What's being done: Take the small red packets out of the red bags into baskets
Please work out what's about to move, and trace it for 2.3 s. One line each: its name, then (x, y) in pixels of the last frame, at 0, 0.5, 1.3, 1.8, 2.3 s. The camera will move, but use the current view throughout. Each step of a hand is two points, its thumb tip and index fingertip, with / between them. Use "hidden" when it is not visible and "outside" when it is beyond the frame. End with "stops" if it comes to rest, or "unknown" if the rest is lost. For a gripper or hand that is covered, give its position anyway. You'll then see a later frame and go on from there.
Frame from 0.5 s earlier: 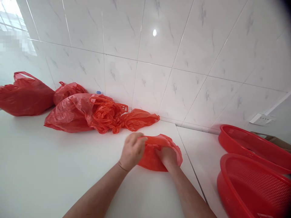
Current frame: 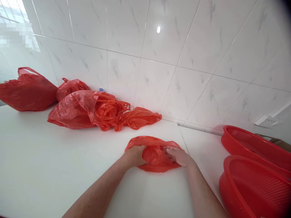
right hand: (167, 149)/(162, 151) (170, 142)/(170, 149) (159, 154)/(160, 141) (163, 141)/(167, 140) (167, 142)/(168, 147)

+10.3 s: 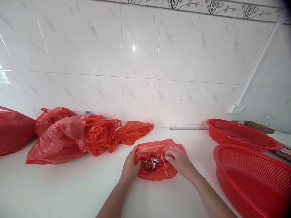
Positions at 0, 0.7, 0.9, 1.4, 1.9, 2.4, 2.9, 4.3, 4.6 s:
red plastic bag: (157, 159) (160, 162) (160, 162) (157, 166) stops
red packet with black and white lettering: (156, 161) (157, 168) stops
left hand: (138, 161)/(137, 147) (138, 162)/(140, 149) (136, 166)/(139, 148) (137, 165)/(137, 147) (143, 161)/(138, 148) (139, 163)/(135, 150) (137, 165)/(133, 150) (139, 169)/(133, 149) (139, 171)/(133, 149)
right hand: (168, 158)/(168, 162) (172, 153)/(170, 158) (172, 162)/(170, 158) (168, 166)/(173, 169) (168, 161)/(174, 169) (170, 159)/(172, 168) (168, 158)/(167, 161) (165, 159)/(165, 162) unknown

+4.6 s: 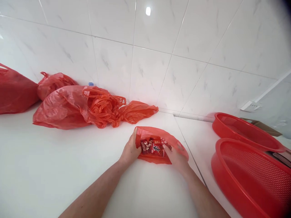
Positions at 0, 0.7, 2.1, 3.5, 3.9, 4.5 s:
dark red snack packet: (145, 146) (145, 146) (149, 144) (148, 149) (149, 147) (151, 144)
left hand: (139, 147)/(136, 127) (136, 143)/(143, 128) (155, 153)/(153, 137) (149, 141)/(150, 145) (151, 143)/(152, 144) (150, 146)/(155, 134)

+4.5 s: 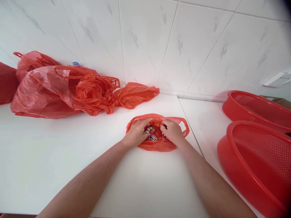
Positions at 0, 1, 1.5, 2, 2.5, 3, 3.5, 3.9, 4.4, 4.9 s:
dark red snack packet: (149, 130) (143, 125) (145, 126) (147, 124) (145, 125) (145, 127) stops
red packet with white dots: (165, 134) (165, 134) (165, 134) (165, 134) (165, 134) (167, 134) (168, 131) (169, 130) hidden hidden
red packet with black and white lettering: (153, 138) (153, 133) (159, 124) (169, 116) (154, 131) (154, 131) (154, 131) (154, 131) (153, 133) (156, 131)
left hand: (148, 133)/(153, 120) (143, 125)/(144, 125) (145, 125)/(145, 125) (147, 128)/(148, 119) (145, 128)/(149, 119) (146, 129)/(150, 124) (148, 130)/(151, 124) (146, 129)/(151, 124) (146, 131)/(151, 125) (146, 132)/(151, 121)
right hand: (164, 126)/(166, 129) (152, 136)/(157, 135) (157, 126)/(160, 120) (167, 116)/(175, 123) (167, 118)/(170, 125) (163, 131)/(169, 131) (167, 122)/(170, 125) (169, 119)/(169, 121) (156, 129)/(156, 129) (155, 134)/(165, 133)

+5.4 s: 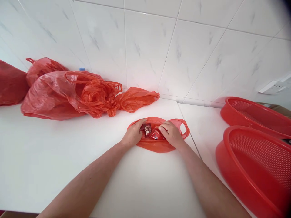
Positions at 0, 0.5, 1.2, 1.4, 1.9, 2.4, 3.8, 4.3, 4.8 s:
red packet with black and white lettering: (156, 134) (154, 137) (154, 137) (154, 137) (154, 137) (154, 137) (154, 136) (162, 132) (157, 132)
slim red packet with yellow lettering: (158, 127) (158, 127) (154, 129) (157, 128) (159, 126) (154, 129) (147, 128) stops
left hand: (139, 132)/(147, 120) (140, 128)/(151, 121) (147, 136)/(152, 127) (145, 135)/(151, 125) (144, 130)/(150, 121) (148, 131)/(151, 125) (143, 128)/(146, 130) stops
right hand: (161, 128)/(161, 133) (160, 129)/(159, 128) (158, 129)/(157, 131) (158, 130)/(157, 128) (160, 128)/(159, 125) (157, 131)/(154, 128) (153, 138)/(161, 138) (161, 125)/(168, 130) (166, 127)/(167, 130)

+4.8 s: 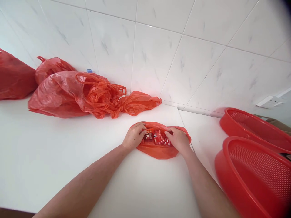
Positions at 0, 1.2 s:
right hand: (167, 132)/(168, 135) (159, 133)/(158, 128)

